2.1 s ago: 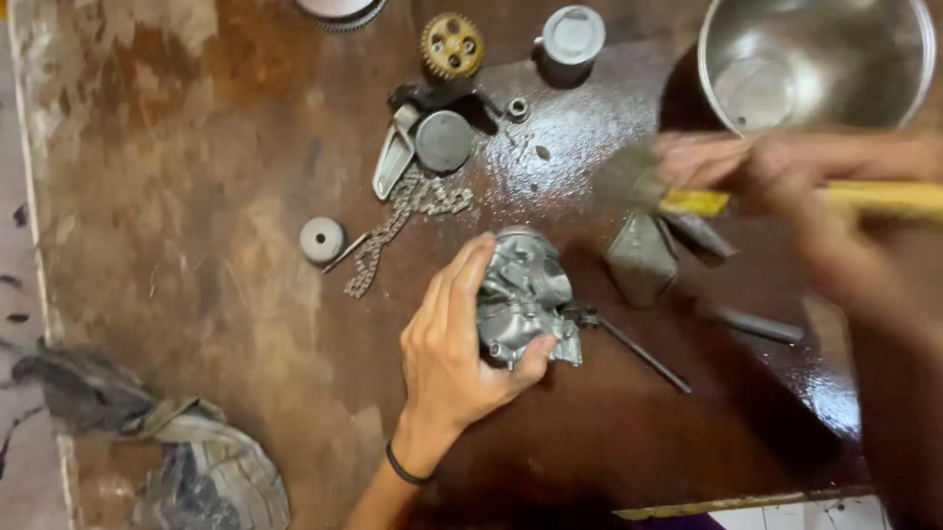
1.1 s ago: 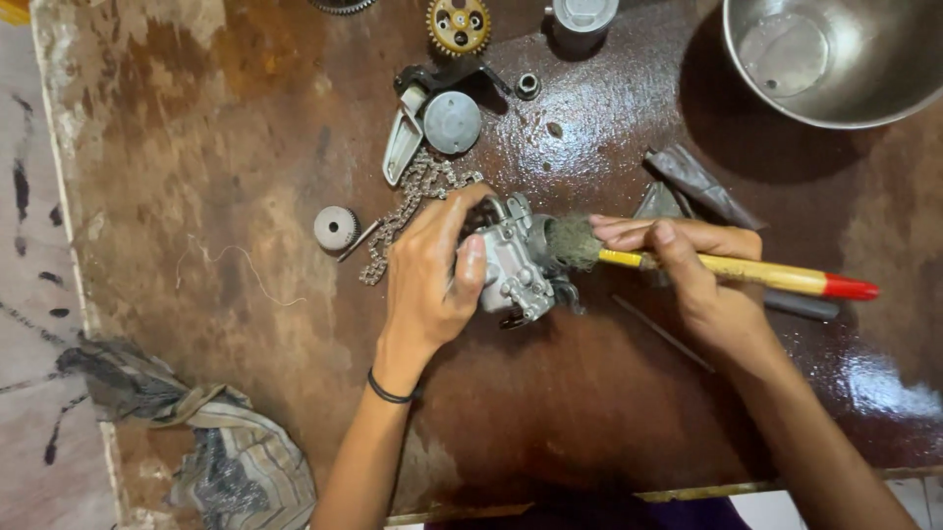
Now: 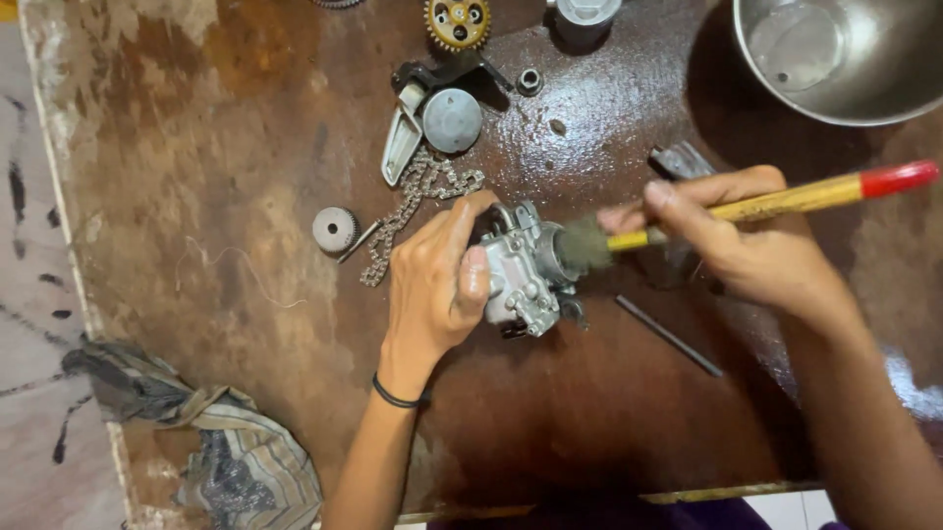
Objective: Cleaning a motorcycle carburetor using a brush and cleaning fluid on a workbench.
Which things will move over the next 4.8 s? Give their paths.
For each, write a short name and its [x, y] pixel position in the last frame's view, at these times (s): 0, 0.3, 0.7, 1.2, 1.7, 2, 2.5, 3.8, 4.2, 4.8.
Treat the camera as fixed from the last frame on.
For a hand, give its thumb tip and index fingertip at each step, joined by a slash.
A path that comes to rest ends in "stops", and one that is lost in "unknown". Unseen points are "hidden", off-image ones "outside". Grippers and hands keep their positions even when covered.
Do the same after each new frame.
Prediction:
yellow paintbrush with red tip: [744, 211] [742, 232] [735, 359] [708, 370] [743, 427] [734, 392] [741, 341] [728, 233] [743, 224] [735, 211]
left hand: [477, 245]/[490, 200] [473, 247]/[486, 206] [482, 249]/[491, 201] [484, 248]/[492, 198] [487, 236]/[497, 196] [494, 235]/[498, 194] [492, 240]/[499, 202] [484, 221]/[511, 201] [489, 226]/[504, 200] [543, 345]/[489, 212]
right hand: [642, 211]/[618, 224] [639, 220]/[615, 233] [676, 336]/[635, 345] [616, 288]/[601, 293] [638, 346]/[628, 349] [643, 337]/[625, 345] [623, 308]/[606, 319] [613, 280]/[596, 292] [636, 217]/[617, 239] [652, 237]/[631, 263]

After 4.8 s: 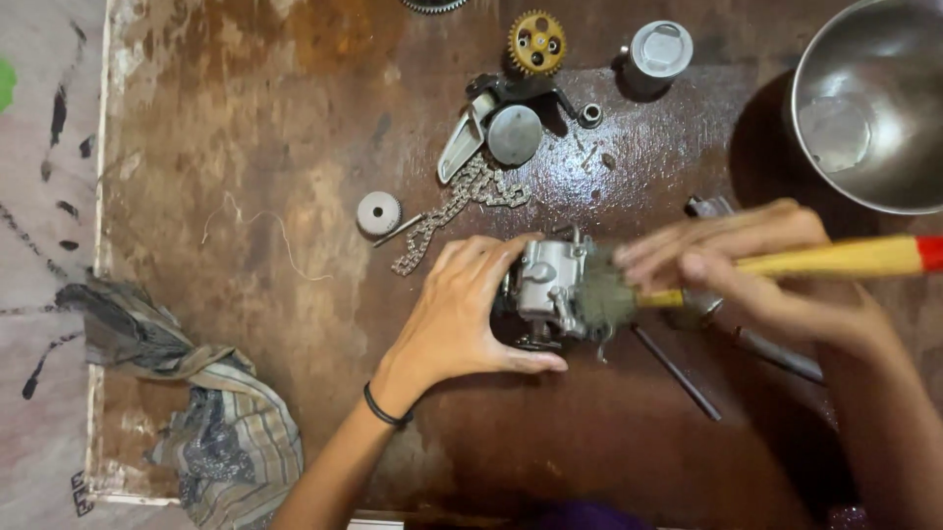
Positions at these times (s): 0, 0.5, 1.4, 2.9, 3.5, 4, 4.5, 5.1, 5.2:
silver metal carburetor: [548, 287] [550, 288] [549, 301] [542, 302] [541, 297] [544, 307] stops
yellow paintbrush with red tip: [766, 268] [776, 281] [802, 288] [767, 273] [746, 291] [763, 270] [764, 236] [744, 233] [740, 259]
left hand: [562, 368]/[530, 234] [560, 361]/[522, 241] [562, 365]/[525, 250] [551, 372]/[511, 253] [551, 367]/[513, 247] [548, 373]/[515, 255] stops
right hand: [685, 281]/[661, 302] [698, 276]/[667, 299] [700, 312]/[677, 338] [676, 265]/[654, 283] [680, 284]/[657, 311] [683, 275]/[662, 290] [671, 228]/[647, 254] [667, 228]/[645, 252] [671, 265]/[656, 268]

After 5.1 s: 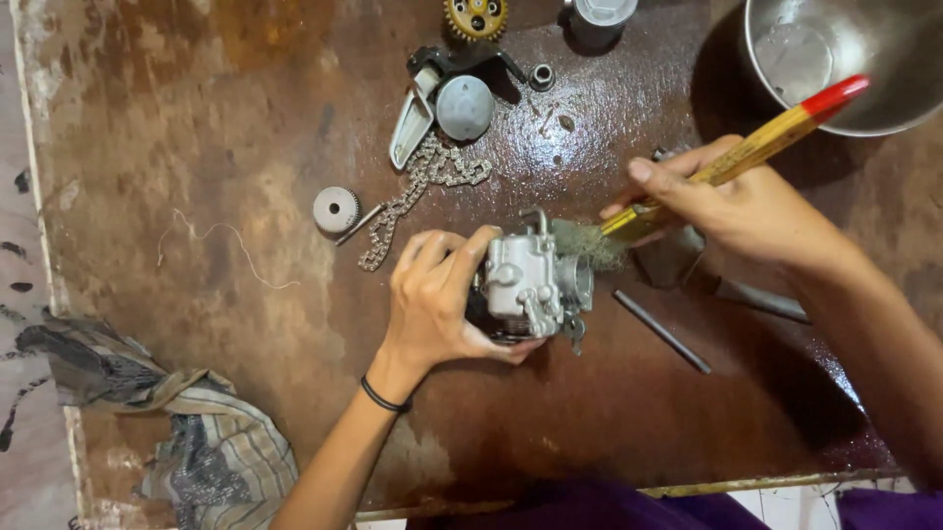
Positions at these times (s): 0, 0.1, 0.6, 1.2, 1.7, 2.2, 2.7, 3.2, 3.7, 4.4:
silver metal carburetor: [525, 283] [526, 275] [517, 251] [531, 245] [537, 238] [542, 224] [533, 221] [544, 221] [549, 220] [557, 222]
yellow paintbrush with red tip: [716, 174] [714, 202] [757, 359] [742, 332] [725, 381] [706, 384] [697, 342] [751, 365] [726, 331] [688, 394]
left hand: [541, 343]/[491, 233] [538, 338]/[487, 228] [532, 319]/[478, 207] [539, 307]/[490, 193] [553, 288]/[494, 199] [559, 276]/[502, 187] [474, 271]/[455, 197] [477, 268]/[452, 205] [480, 262]/[460, 210] [489, 269]/[481, 223]
right hand: [637, 178]/[618, 205] [646, 216]/[632, 222] [640, 311]/[636, 271] [652, 301]/[641, 268] [636, 329]/[636, 292] [634, 300]/[631, 269] [637, 292]/[638, 256] [653, 259]/[650, 226] [641, 290]/[628, 267] [590, 326]/[587, 296]

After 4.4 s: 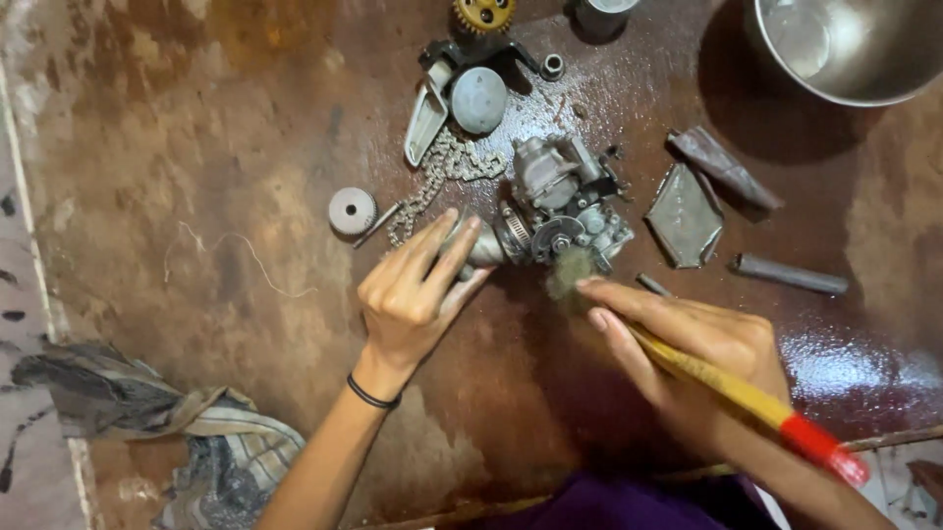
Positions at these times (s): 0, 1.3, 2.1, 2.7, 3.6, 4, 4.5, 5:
silver metal carburetor: [548, 215] [533, 210] [524, 222] [526, 224] [542, 214] stops
yellow paintbrush with red tip: [704, 374] [769, 262] [643, 255] [647, 286] [753, 329] [807, 294] [774, 279] [753, 260]
left hand: [482, 269]/[472, 222] [503, 279]/[478, 238] [496, 288]/[486, 234] [504, 282]/[487, 234] stops
right hand: [598, 316]/[592, 286] [698, 205]/[692, 182] [557, 180]/[551, 163] [588, 233]/[569, 203] [642, 254]/[638, 212] [686, 250]/[679, 216] [655, 244]/[654, 208] [660, 247]/[651, 209]

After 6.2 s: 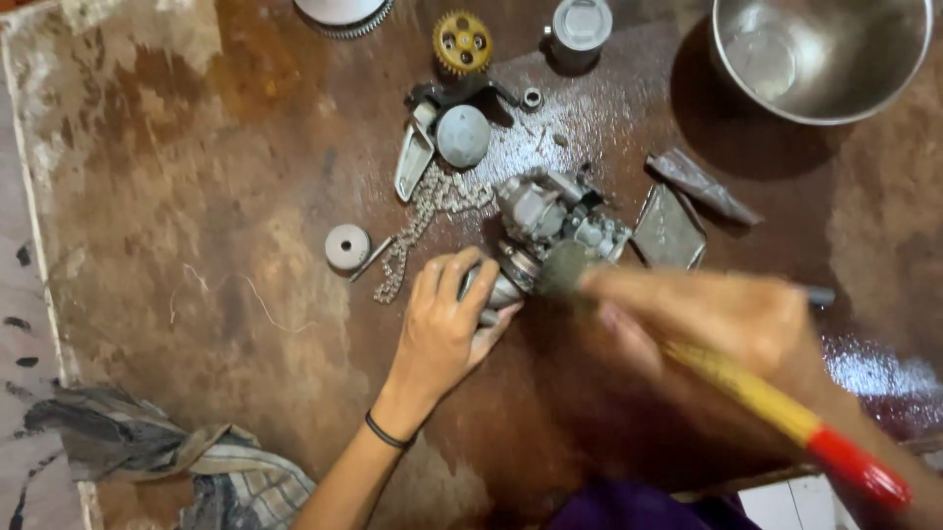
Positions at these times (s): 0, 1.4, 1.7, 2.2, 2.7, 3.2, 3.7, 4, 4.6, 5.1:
silver metal carburetor: [545, 233] [555, 234] [557, 234] [554, 231] [542, 246] [553, 251] [541, 263] [540, 264] [549, 267] [548, 269]
yellow paintbrush with red tip: [722, 374] [601, 401] [605, 423] [566, 394] [815, 295] [740, 312] [767, 293] [751, 257] [704, 116] [675, 132]
left hand: [511, 311]/[494, 261] [505, 317]/[483, 253] [494, 314]/[479, 254] [482, 316]/[477, 249] [548, 319]/[496, 240] [531, 255]/[504, 152] [569, 169]/[568, 159] [556, 178]/[571, 171] [557, 167]/[572, 145] [558, 175]/[571, 149]
right hand: [611, 316]/[592, 284] [553, 356]/[553, 330] [542, 350]/[541, 322] [530, 349]/[528, 322] [703, 249]/[689, 228] [665, 277]/[646, 260] [663, 275]/[646, 256] [655, 252]/[636, 229] [640, 126]/[643, 138] [616, 146]/[642, 173]

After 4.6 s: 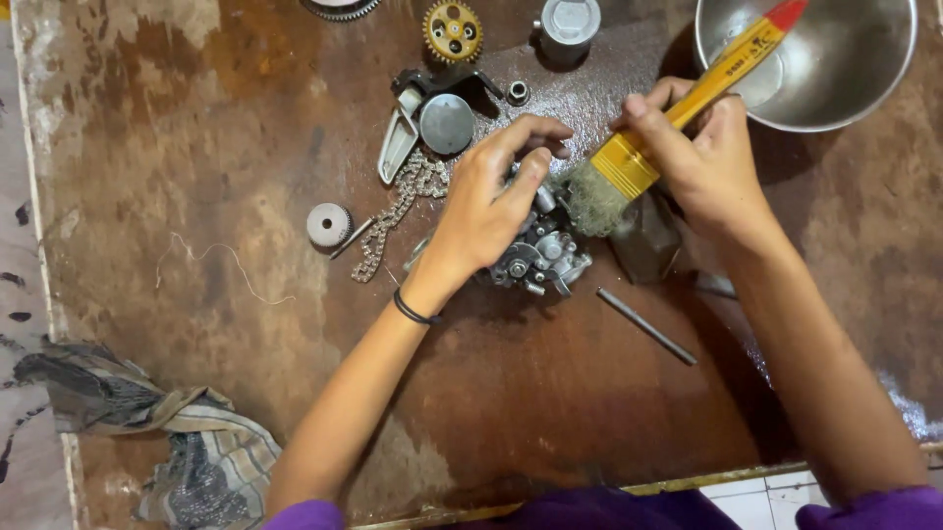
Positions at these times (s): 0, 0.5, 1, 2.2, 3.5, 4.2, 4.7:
silver metal carburetor: [533, 247] [533, 250] [533, 240] [515, 245] [514, 221] [523, 209] [523, 208]
yellow paintbrush with red tip: [688, 110] [660, 125] [940, 2] [712, 354] [607, 271] [679, 239] [623, 293]
left hand: [545, 150]/[561, 132] [546, 158]/[561, 137] [541, 156]/[557, 137] [497, 307]/[477, 220] [522, 272]/[482, 192] [524, 263]/[471, 228] [527, 255]/[469, 224]
right hand: [627, 117]/[631, 131] [604, 136]/[629, 164] outside [593, 319]/[596, 271] [555, 224]/[548, 219] [595, 177]/[580, 202] [587, 213]/[606, 237]

